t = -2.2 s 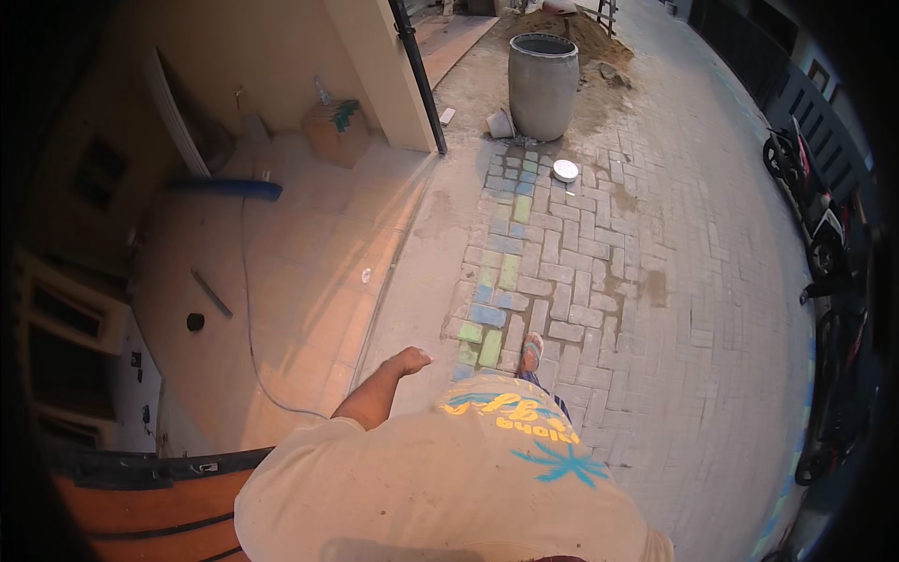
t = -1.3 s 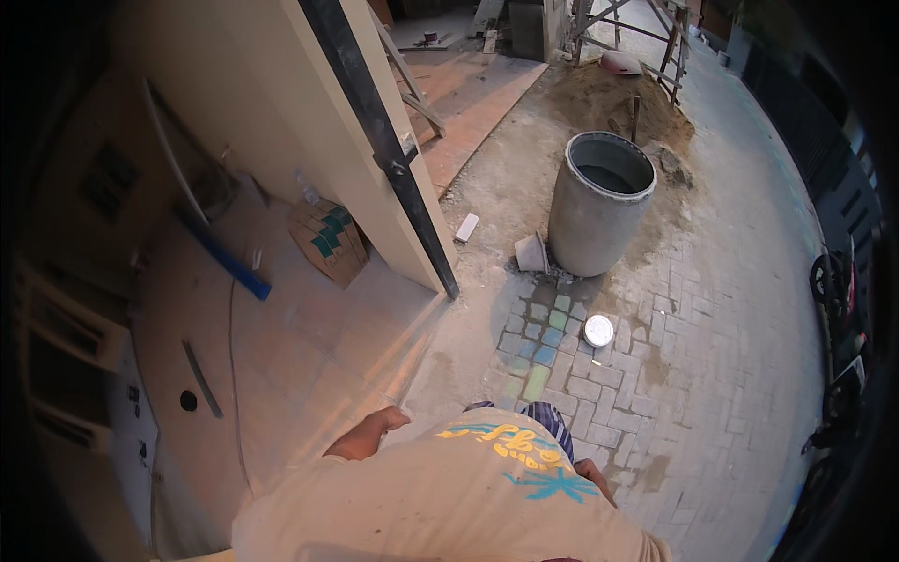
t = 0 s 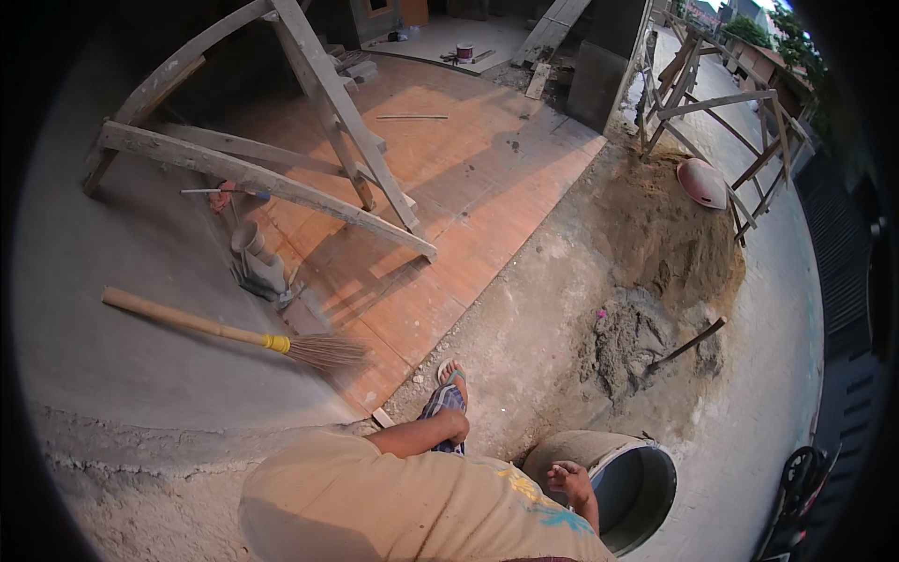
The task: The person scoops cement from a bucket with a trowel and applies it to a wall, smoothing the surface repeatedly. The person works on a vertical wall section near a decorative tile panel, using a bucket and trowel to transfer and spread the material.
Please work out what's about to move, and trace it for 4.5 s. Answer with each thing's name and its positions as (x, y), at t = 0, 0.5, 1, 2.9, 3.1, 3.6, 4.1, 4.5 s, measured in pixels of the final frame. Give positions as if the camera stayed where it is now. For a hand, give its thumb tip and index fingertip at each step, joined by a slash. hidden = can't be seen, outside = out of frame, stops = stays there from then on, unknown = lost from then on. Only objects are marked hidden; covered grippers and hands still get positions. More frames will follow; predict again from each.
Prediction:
left hand: (453, 442)/(454, 433) (435, 306)/(423, 306) (439, 177)/(436, 184) (410, 60)/(407, 67) (401, 45)/(400, 50) (419, 32)/(417, 36) (461, 11)/(459, 14) (493, 22)/(492, 25)
right hand: (556, 466)/(552, 465) (577, 378)/(573, 381) (581, 202)/(578, 206) (496, 49)/(496, 51) (479, 48)/(479, 51) (491, 58)/(491, 62) (489, 59)/(487, 61) (465, 63)/(463, 64)

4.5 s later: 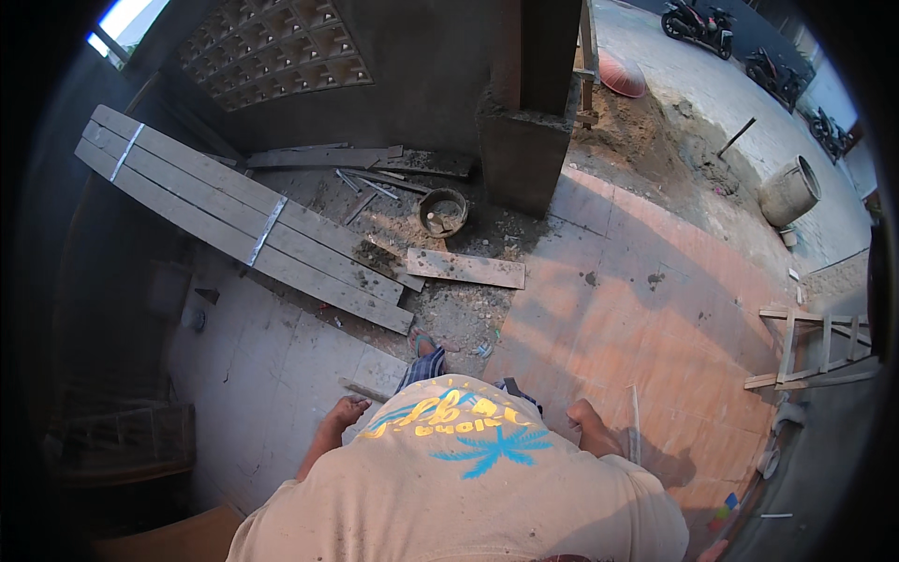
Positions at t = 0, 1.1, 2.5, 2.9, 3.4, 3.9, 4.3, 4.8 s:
left hand: (366, 394)/(364, 394) (330, 267)/(332, 276) (363, 202)/(365, 196) (352, 209)/(351, 202) stops
right hand: (561, 408)/(560, 413) (516, 308)/(516, 312) (437, 224)/(442, 234) (436, 231)/(438, 238) (450, 226)/(454, 228) (435, 231)/(438, 235) stops

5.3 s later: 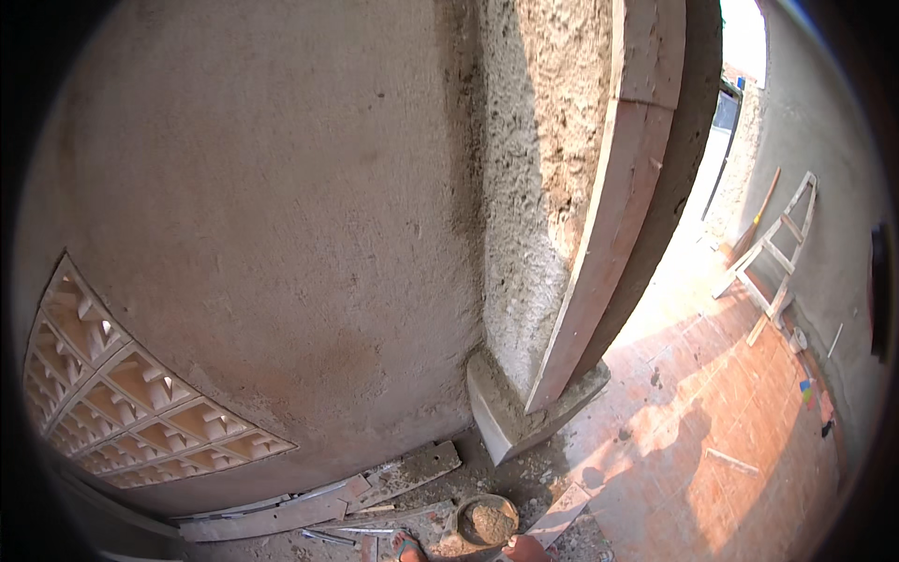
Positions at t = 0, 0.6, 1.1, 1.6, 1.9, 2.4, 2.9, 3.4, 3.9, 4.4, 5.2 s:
pointed metal trowel with wooden handle: (494, 527) (534, 483) (330, 400) (493, 119) (386, 504) (718, 19) outside hidden hidden (420, 6) hidden
left hand: outside/(415, 546) (174, 363)/(141, 341) (124, 244)/(113, 223) (118, 252)/(100, 235) (117, 248)/(99, 229) (116, 249)/(102, 235) (116, 250)/(109, 238) (114, 250)/(108, 239) (113, 251)/(108, 239) (116, 248)/(108, 236) (123, 245)/(112, 235)
right hand: (501, 547)/(508, 544) (542, 505)/(559, 492) (359, 433)/(388, 418) (436, 161)/(415, 188) (396, 518)/(409, 525) (827, 152)/(825, 203) unknown

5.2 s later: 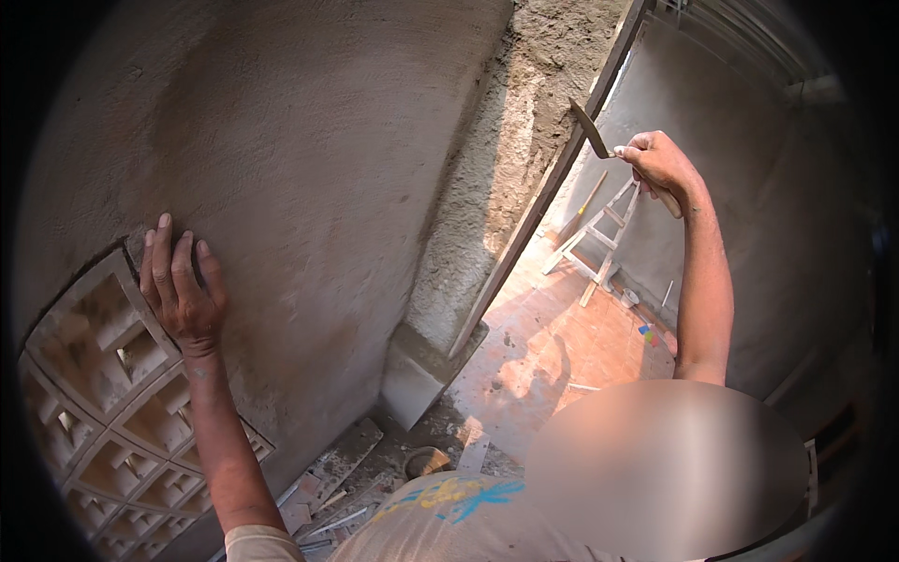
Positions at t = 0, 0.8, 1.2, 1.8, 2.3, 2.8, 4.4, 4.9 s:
pointed metal trowel with wooden handle: (596, 138) (504, 219) (557, 182) (504, 243) (544, 174) (445, 436) (414, 476) (431, 469)
left hand: (195, 244)/(185, 230) (201, 242)/(186, 226) (200, 244)/(184, 226) (192, 247)/(177, 227) (187, 250)/(171, 231) (178, 241)/(153, 225) unknown
right hand: (620, 152)/(630, 167) (554, 238)/(556, 238) (568, 206)/(565, 224) (523, 262)/(519, 271) (549, 202)/(543, 215) (455, 448)/(459, 448) (418, 487)/(418, 490) (425, 482)/(434, 485)

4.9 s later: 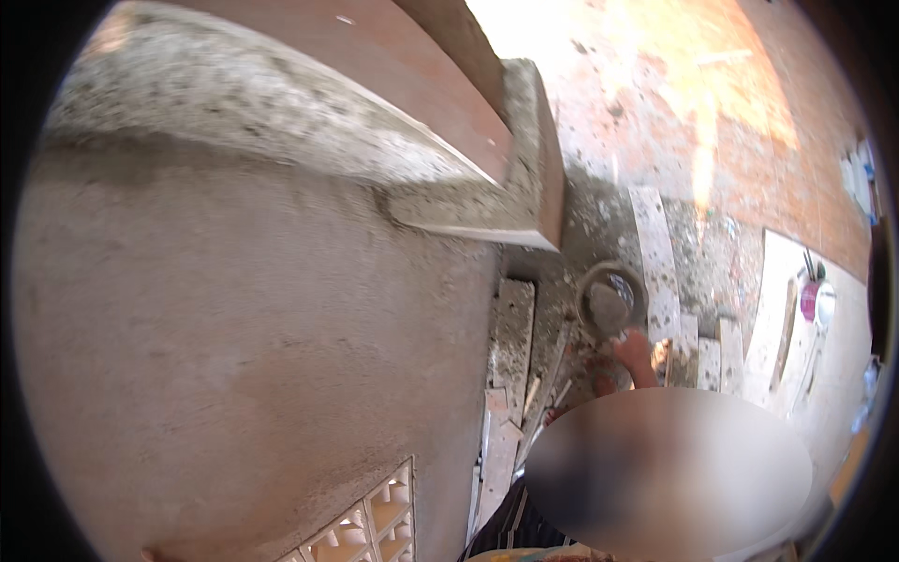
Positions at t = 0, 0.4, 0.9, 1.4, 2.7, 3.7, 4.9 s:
pointed metal trowel with wooden handle: (610, 312) (621, 298) (154, 531) hidden (434, 301) (598, 298) (604, 324)
right hand: (611, 340)/(624, 332) (639, 342)/(660, 319) outside/(140, 540) unknown

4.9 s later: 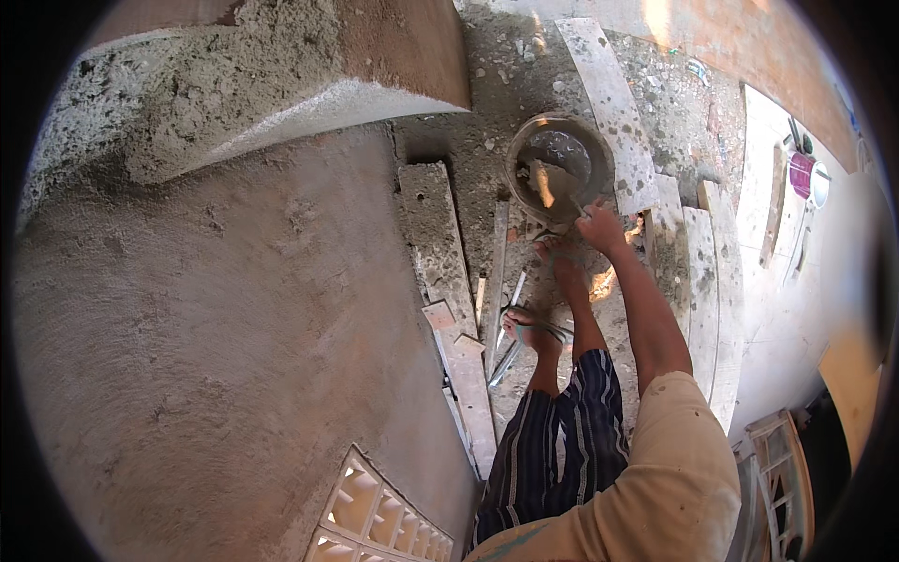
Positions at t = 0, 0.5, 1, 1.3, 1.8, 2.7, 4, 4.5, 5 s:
pointed metal trowel with wooden handle: (556, 188) (584, 188) hidden hidden hidden hidden hidden hidden hidden
right hand: (572, 216)/(579, 207) (597, 230)/(611, 212) unknown

